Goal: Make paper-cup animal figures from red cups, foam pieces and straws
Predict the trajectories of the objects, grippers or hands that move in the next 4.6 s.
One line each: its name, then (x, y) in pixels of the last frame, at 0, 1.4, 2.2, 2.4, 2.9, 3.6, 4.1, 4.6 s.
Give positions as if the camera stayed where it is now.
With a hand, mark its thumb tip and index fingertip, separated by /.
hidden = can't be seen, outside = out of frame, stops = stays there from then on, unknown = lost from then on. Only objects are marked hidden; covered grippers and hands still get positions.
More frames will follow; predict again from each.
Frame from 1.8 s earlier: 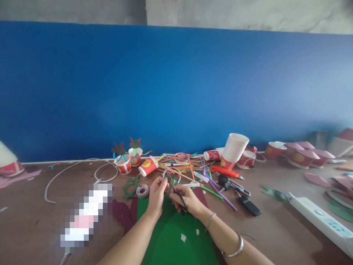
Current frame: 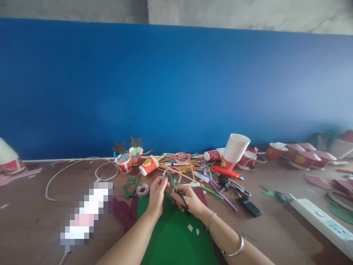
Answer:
black-handled scissors: (177, 191) (177, 192) (177, 192) (177, 192) (177, 192) (178, 181) (195, 180) (194, 181)
dark green foam piece: (170, 184) (171, 186) (170, 186) (170, 186) (171, 188) (173, 190) (183, 181) (176, 174)
small green foam cutout: hidden hidden hidden hidden hidden (166, 179) (172, 202) (172, 202)
left hand: (168, 178)/(167, 185) (167, 178)/(167, 183) (167, 178)/(166, 183) (168, 179)/(167, 184) (169, 179)/(166, 185) (169, 180)/(166, 181) (168, 189)/(172, 193) (173, 183)/(172, 186)
right hand: (170, 196)/(175, 200) (169, 196)/(174, 199) (169, 197)/(174, 199) (169, 197)/(172, 199) (171, 197)/(174, 199) (182, 190)/(178, 182) (189, 176)/(193, 174) (186, 176)/(189, 175)

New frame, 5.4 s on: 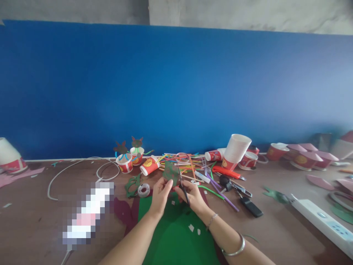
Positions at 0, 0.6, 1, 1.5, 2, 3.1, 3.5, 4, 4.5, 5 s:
left hand: (172, 181)/(173, 185) (173, 181)/(173, 185) (175, 182)/(178, 181) (174, 182)/(175, 184) (173, 181)/(175, 182) (171, 180)/(171, 181) (172, 181)/(173, 181) (172, 181)/(172, 183) (167, 179)/(165, 187) (166, 177)/(162, 185)

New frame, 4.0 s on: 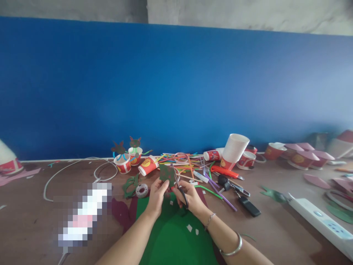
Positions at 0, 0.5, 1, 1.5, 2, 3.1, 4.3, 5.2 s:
black-handled scissors: (179, 188) (179, 188) (179, 188) (178, 187) (189, 182) (179, 188) stops
dark green foam piece: (167, 174) (166, 174) (164, 172) (163, 172) (175, 176) (168, 174) stops
left hand: (170, 181)/(170, 183) (166, 179)/(163, 187) (164, 178)/(160, 185) (162, 177)/(160, 183) (176, 185)/(176, 187) (167, 178)/(166, 182) (167, 178)/(167, 183) (164, 176)/(163, 180)
right hand: (171, 190)/(175, 192) (170, 191)/(174, 193) (170, 191)/(174, 194) (170, 192)/(175, 194) (180, 180)/(183, 185) (170, 191)/(173, 191) (170, 189)/(175, 192) (171, 190)/(174, 194)

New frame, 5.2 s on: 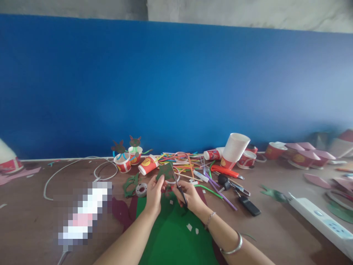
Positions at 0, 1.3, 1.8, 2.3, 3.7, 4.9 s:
left hand: (164, 176)/(163, 179) (168, 178)/(172, 187) (165, 177)/(167, 186) (166, 178)/(166, 188) (165, 176)/(166, 181) (164, 176)/(166, 179)

